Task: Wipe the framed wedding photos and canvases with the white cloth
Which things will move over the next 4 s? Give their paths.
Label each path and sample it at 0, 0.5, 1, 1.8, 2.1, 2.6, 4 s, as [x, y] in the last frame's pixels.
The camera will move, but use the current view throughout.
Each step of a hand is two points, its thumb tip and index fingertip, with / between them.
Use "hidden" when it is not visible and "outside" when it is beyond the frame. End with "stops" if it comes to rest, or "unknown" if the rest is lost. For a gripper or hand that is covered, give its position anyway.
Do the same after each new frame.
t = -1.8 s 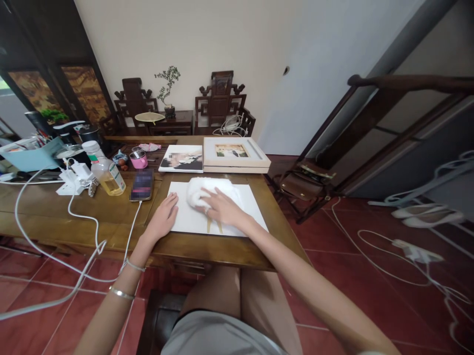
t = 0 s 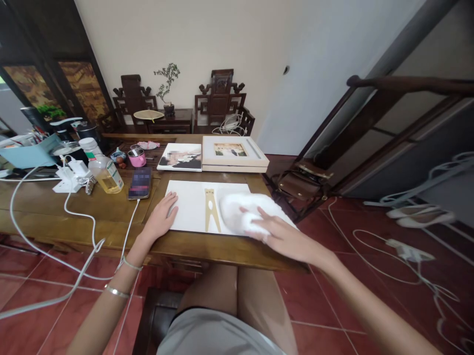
white cloth: [252, 213] [237, 184] [255, 234] [226, 228] [216, 191] [218, 218] [184, 184]
right hand: [252, 231]/[241, 229] [228, 186]/[225, 184] [257, 257]/[249, 255] [231, 253]/[214, 253] [212, 205]/[202, 204] [217, 245]/[204, 243] [169, 183]/[169, 183]

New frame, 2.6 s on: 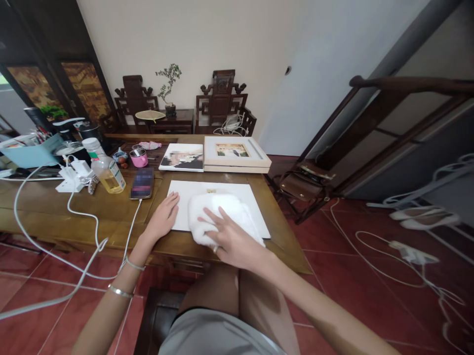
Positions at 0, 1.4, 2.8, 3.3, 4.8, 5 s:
white cloth: [221, 218] [186, 184] [241, 201] [240, 192] [214, 219] [212, 187]
right hand: [219, 246]/[206, 243] [171, 183]/[171, 183] [229, 213]/[223, 213] [234, 202]/[229, 199] [219, 241]/[205, 240] [201, 200]/[196, 196]

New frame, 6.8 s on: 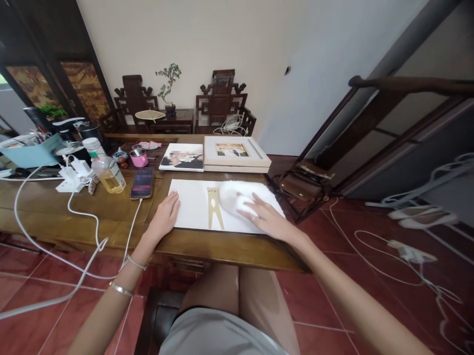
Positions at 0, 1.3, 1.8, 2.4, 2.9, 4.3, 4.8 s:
white cloth: [248, 198] [252, 198] [210, 192] [264, 201] [263, 200] [308, 193] [278, 177]
dark wedding photo panel with white back: [216, 205] [216, 205] [216, 205] [216, 205] [218, 204] [239, 179] [202, 202]
right hand: [239, 213]/[234, 212] [247, 199]/[241, 200] [197, 208]/[191, 205] [254, 205]/[248, 204] [248, 202]/[246, 210] [281, 170]/[286, 160] [264, 192]/[269, 193]

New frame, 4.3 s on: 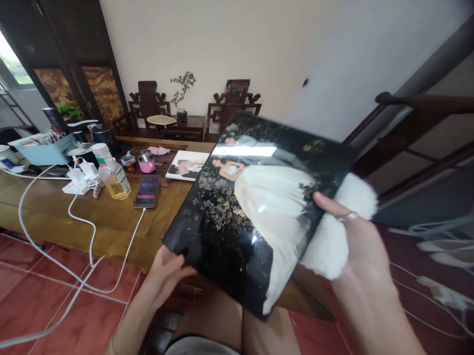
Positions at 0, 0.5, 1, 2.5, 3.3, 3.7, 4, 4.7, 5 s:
white cloth: [338, 229] [298, 201] [270, 239] stops
dark wedding photo panel with white back: [256, 207] [213, 225] [185, 236] [182, 176] [187, 178] [191, 179] [189, 176] stops
white wedding portrait canvas: [188, 166] [188, 166] [188, 166] [186, 152] [190, 161] stops
right hand: [305, 197]/[310, 186] [279, 215]/[285, 216] [221, 184]/[217, 183] [203, 156]/[198, 158] [197, 175]/[193, 174] [203, 172]/[196, 169] [278, 189]/[271, 180] [288, 192]/[284, 186] [285, 175]/[285, 170]

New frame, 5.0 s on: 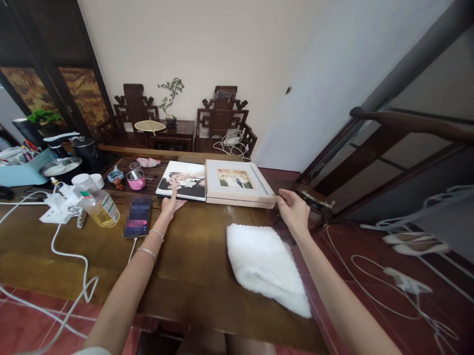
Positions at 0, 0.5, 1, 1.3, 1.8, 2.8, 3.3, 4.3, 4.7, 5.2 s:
white cloth: [267, 264] [267, 264] [267, 264] [267, 264] [267, 263] [264, 260] [308, 257] [261, 242] [254, 224] [262, 266]
framed wedding photo with golden background: [236, 179] [236, 179] [241, 174] [254, 165] [185, 243] [160, 277] [183, 271] [225, 260] stops
left hand: [177, 188]/[178, 194] [197, 185]/[192, 192] [215, 179]/[210, 181] [216, 176]/[213, 177] [148, 262]/[146, 257] [109, 311]/[114, 293] unknown
right hand: [277, 197]/[277, 190] [265, 189]/[266, 193] [272, 184]/[273, 191] [301, 186]/[297, 191] [280, 252]/[286, 255] [252, 289]/[242, 275] [331, 257]/[327, 245] [272, 265]/[252, 254] [256, 244]/[238, 231] [274, 304]/[249, 288]

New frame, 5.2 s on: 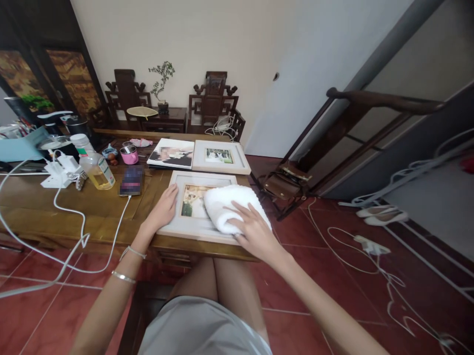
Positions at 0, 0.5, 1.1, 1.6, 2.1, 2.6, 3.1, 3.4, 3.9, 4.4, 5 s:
white cloth: [234, 208] [232, 194] [234, 182] [236, 229] [229, 175] [233, 214] [211, 211] [246, 214] [193, 175] [242, 191] [237, 177]
right hand: [241, 231]/[223, 223] [231, 213]/[217, 205] [226, 195]/[219, 186] [240, 250]/[219, 240] [221, 188]/[213, 179] [238, 234]/[219, 227] [213, 238]/[194, 230] [250, 237]/[233, 232] [194, 189]/[181, 184] [248, 206]/[229, 202] [227, 191]/[222, 184]

